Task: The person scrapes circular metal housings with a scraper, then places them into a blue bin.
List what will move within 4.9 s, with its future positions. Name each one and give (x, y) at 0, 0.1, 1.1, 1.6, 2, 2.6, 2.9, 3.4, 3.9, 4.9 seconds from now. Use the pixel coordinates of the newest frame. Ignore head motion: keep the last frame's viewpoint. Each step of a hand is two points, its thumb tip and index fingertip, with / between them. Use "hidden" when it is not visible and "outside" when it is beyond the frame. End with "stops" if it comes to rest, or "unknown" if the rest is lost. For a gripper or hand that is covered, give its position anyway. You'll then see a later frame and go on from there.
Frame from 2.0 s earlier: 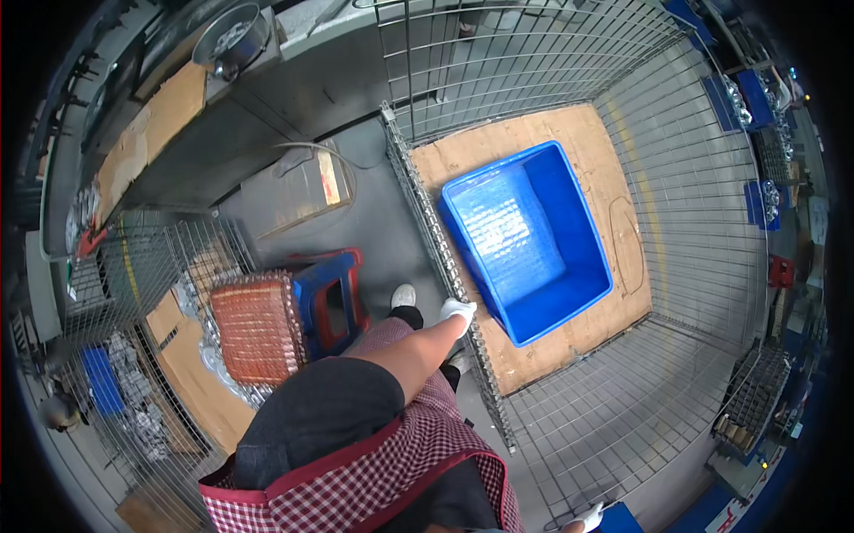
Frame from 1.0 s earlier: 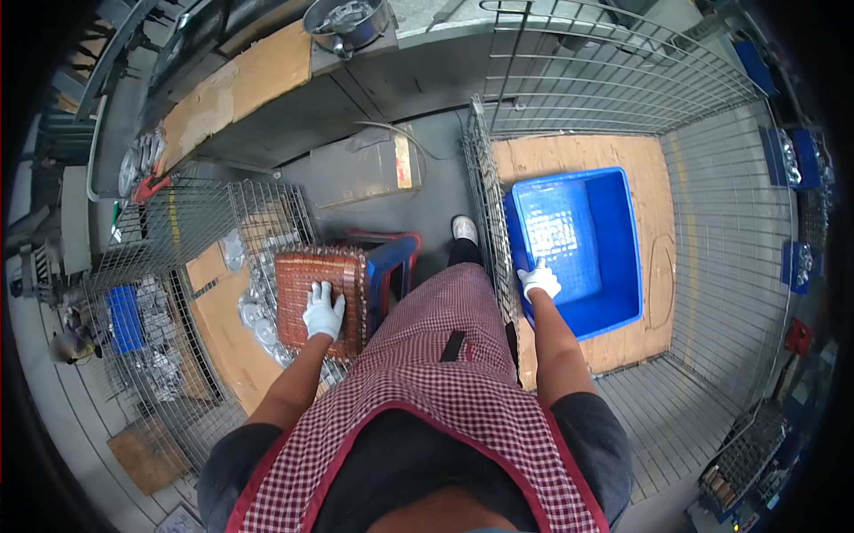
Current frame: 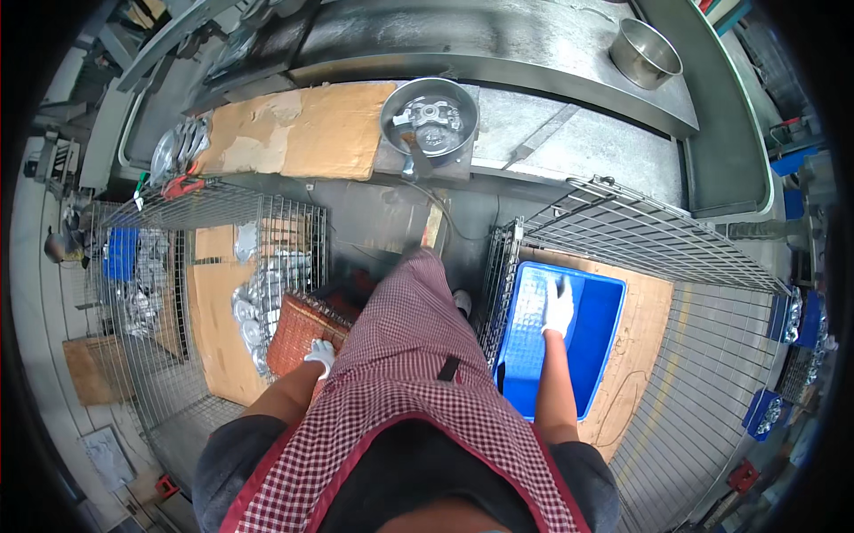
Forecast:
red air gun with thin metal nozzle: (183, 185) (183, 185) (183, 185) (183, 185) (183, 185) (183, 185) (183, 185) (183, 185) (183, 185) (621, 249)
left hand: (341, 360)/(324, 341) (339, 358)/(325, 337) (273, 238)/(273, 246) (261, 271)/(260, 269) (267, 314)/(269, 310) (262, 260)/(265, 265) (255, 246)/(259, 255) (250, 225)/(255, 222) (171, 175)/(176, 182) (222, 206)/(222, 194)
right hand: (548, 282)/(564, 278) (566, 268)/(588, 264) (633, 207)/(643, 211) (634, 193)/(639, 208) (611, 207)/(608, 213) (472, 341)/(492, 351) (447, 333)/(459, 335) (303, 194)/(316, 191) (293, 233)/(305, 220) (655, 222)/(658, 230)

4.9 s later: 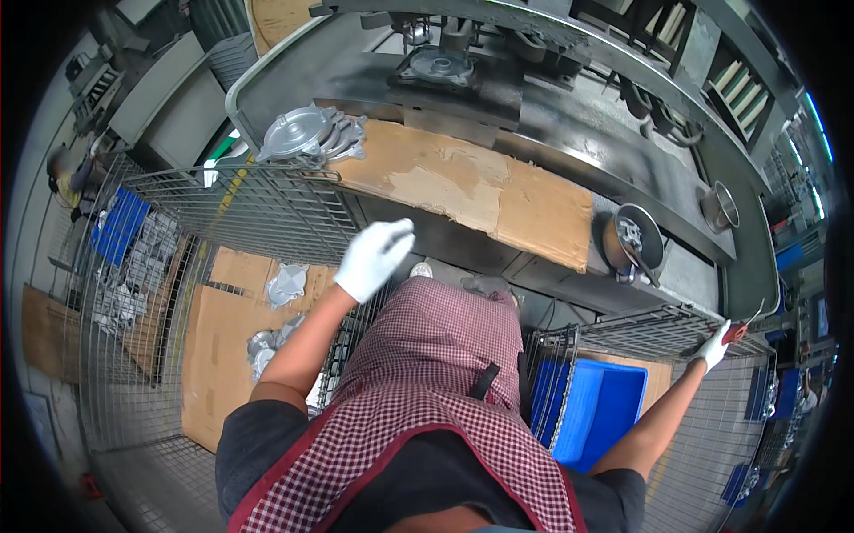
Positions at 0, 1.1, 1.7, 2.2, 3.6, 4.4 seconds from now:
red air gun with thin metal nozzle: (734, 333) (621, 319) (487, 149) (603, 271) (599, 327) (589, 326)
circular metal housing: (440, 65) (441, 71) (439, 181) stops
circular metal housing: (296, 133) (296, 133) (296, 133) (303, 124) (413, 117) (440, 67)
left hand: (412, 242)/(410, 226) (440, 90)/(440, 76) (435, 211)/(429, 197) (308, 126)/(302, 119) (411, 144)/(403, 136) (446, 95)/(438, 87)
right hand: (730, 321)/(723, 326) (610, 316)/(620, 305) (484, 165)/(500, 167) (586, 269)/(605, 254) (584, 323)/(600, 318) (573, 326)/(589, 319)

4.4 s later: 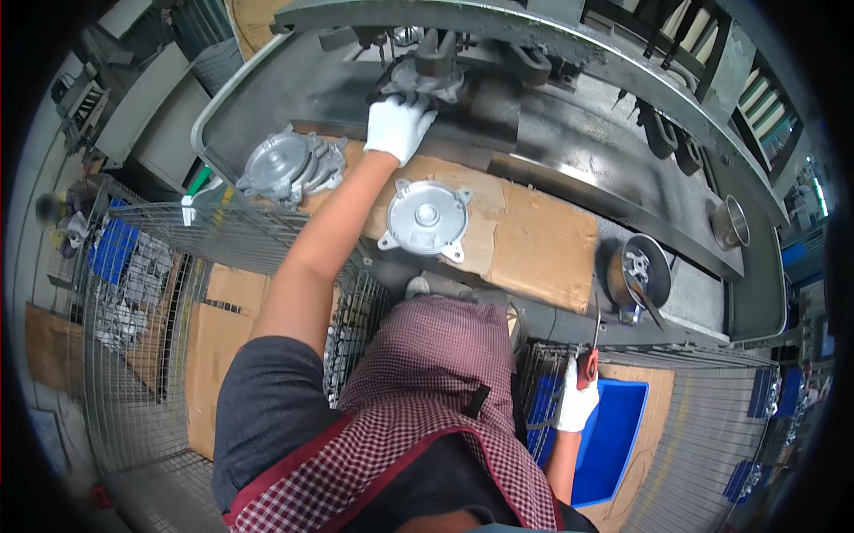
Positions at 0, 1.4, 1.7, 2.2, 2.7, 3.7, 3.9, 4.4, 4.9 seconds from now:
red air gun with thin metal nozzle: (587, 366) (460, 261) (441, 218) (437, 251) (462, 258) (467, 245) (497, 270) (751, 358) (719, 353)
left hand: (433, 112)/(424, 103) (419, 248)/(395, 189) (421, 248)/(388, 184) (418, 247)/(392, 186) (418, 246)/(402, 194) (416, 245)/(401, 195) (415, 243)/(401, 194) (409, 235)/(399, 196) (399, 187)/(389, 172)
right hand: (571, 364)/(588, 354) (458, 283)/(489, 274) (435, 236)/(450, 214) (432, 268)/(461, 252) (454, 278)/(485, 269) (461, 264)/(487, 256) (482, 295)/(512, 285) (740, 343)/(741, 353) (648, 313)/(665, 295)

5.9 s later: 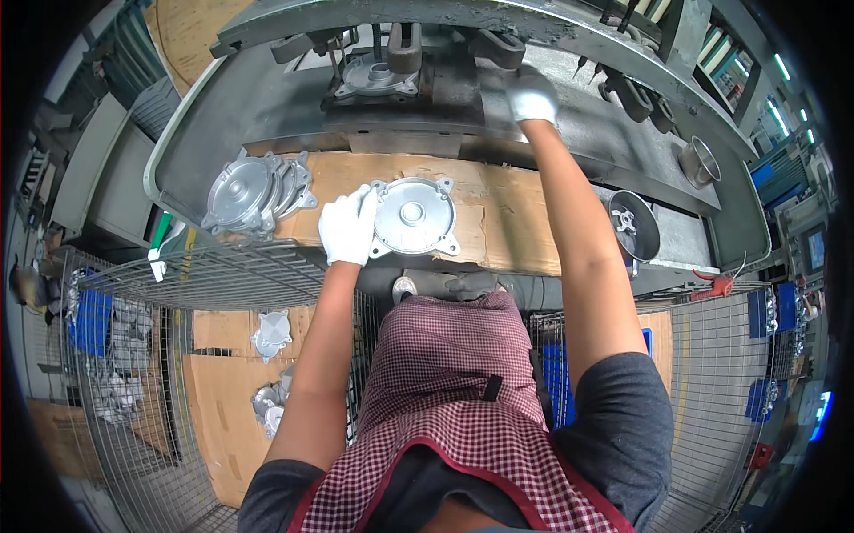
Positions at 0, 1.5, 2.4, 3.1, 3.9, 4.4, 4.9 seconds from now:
red air gun with thin metal nozzle: (717, 285) (717, 285) (720, 289) (569, 253) (734, 277) (710, 288) (710, 288)
circular metal housing: (412, 216) (533, 373) (452, 243) (433, 221) (460, 268) (544, 318) (620, 374)
left hand: (372, 198)/(364, 190) (487, 397)/(484, 372) (440, 296)/(418, 264) (425, 257)/(400, 231) (445, 309)/(421, 264) (507, 372)/(499, 320) (473, 347)/(468, 314)
right hand: (507, 60)/(515, 68) (577, 365)/(548, 328) (702, 272)/(714, 294) (568, 264)/(577, 244) (719, 263)/(727, 277) (605, 333)/(595, 310) (622, 373)/(618, 369)

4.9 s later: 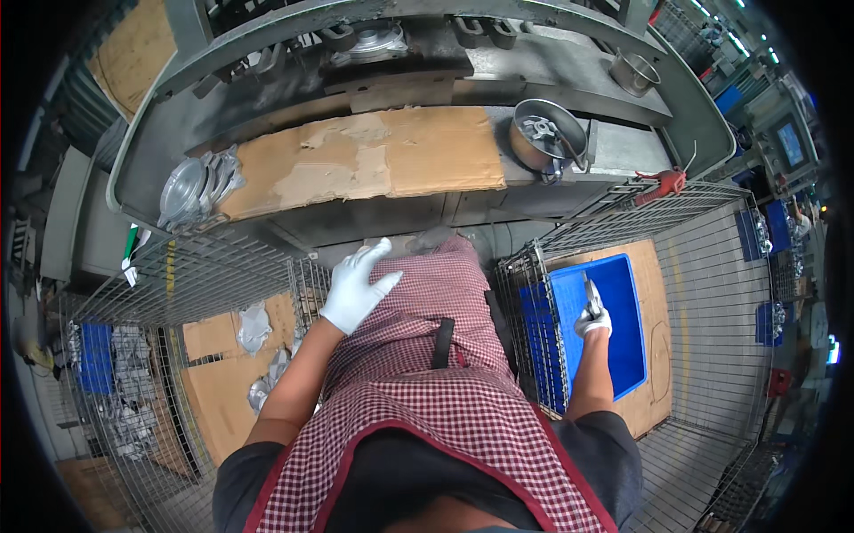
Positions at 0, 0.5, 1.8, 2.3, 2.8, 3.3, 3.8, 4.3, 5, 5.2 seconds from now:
circular metal housing: (591, 298) (569, 319) stops
circular metal housing: (183, 189) (183, 189) (183, 189) (183, 189) (183, 189) (183, 189) (183, 189) (184, 189) (202, 173) (211, 167)
thin dark-handled scraper brush: hidden (566, 148) hidden (374, 30) (292, 63) (290, 89) (567, 148) (553, 140) stops
left hand: (399, 280)/(387, 249) (336, 202)/(319, 177) (299, 165)/(294, 167) (302, 167)/(297, 169) (299, 166)/(295, 169) (299, 167)/(295, 166) (300, 170)/(294, 164) (170, 193)/(163, 195) (196, 186)/(195, 194) (204, 183)/(202, 191)
right hand: (601, 302)/(595, 298) (561, 162)/(586, 153) (353, 27)/(363, 22) (362, 27)/(371, 32) (286, 73)/(294, 68) (295, 101)/(303, 87) (585, 138)/(595, 142) (574, 187)/(598, 173) (558, 267)/(572, 257) (542, 252)/(557, 241)

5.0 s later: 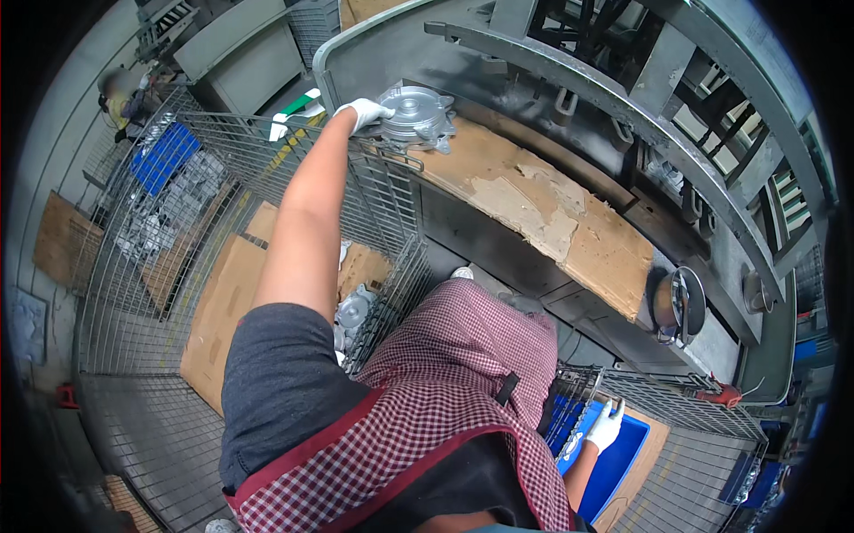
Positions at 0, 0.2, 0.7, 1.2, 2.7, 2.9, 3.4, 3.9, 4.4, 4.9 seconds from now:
red air gun with thin metal nozzle: (723, 396) (723, 396) (723, 396) (723, 396) (720, 329) (678, 203) (635, 168) (747, 389) (724, 384) (724, 384)
circular metal housing: (663, 173) (663, 173) (663, 173) (663, 173) (663, 173) (663, 173) (663, 173) (663, 173) (663, 173) (522, 132)
circular metal housing: (410, 109) (425, 113) (430, 116) stops
left hand: (395, 114)/(385, 118) (406, 119)/(394, 121) (382, 92)/(371, 102) (368, 108)/(356, 111) (385, 102)/(374, 115) (388, 103)/(378, 116) (386, 103)/(378, 117) (383, 102)/(371, 112) (386, 104)/(376, 118) (417, 124)/(410, 112)
right hand: (611, 401)/(623, 401) (611, 383)/(624, 382) (700, 395)/(703, 397) (508, 409)/(503, 415) (707, 323)/(724, 315) (664, 209)/(672, 221) (622, 183)/(635, 193) (737, 374)/(733, 398) (564, 154)/(568, 143) (514, 160)/(519, 154)

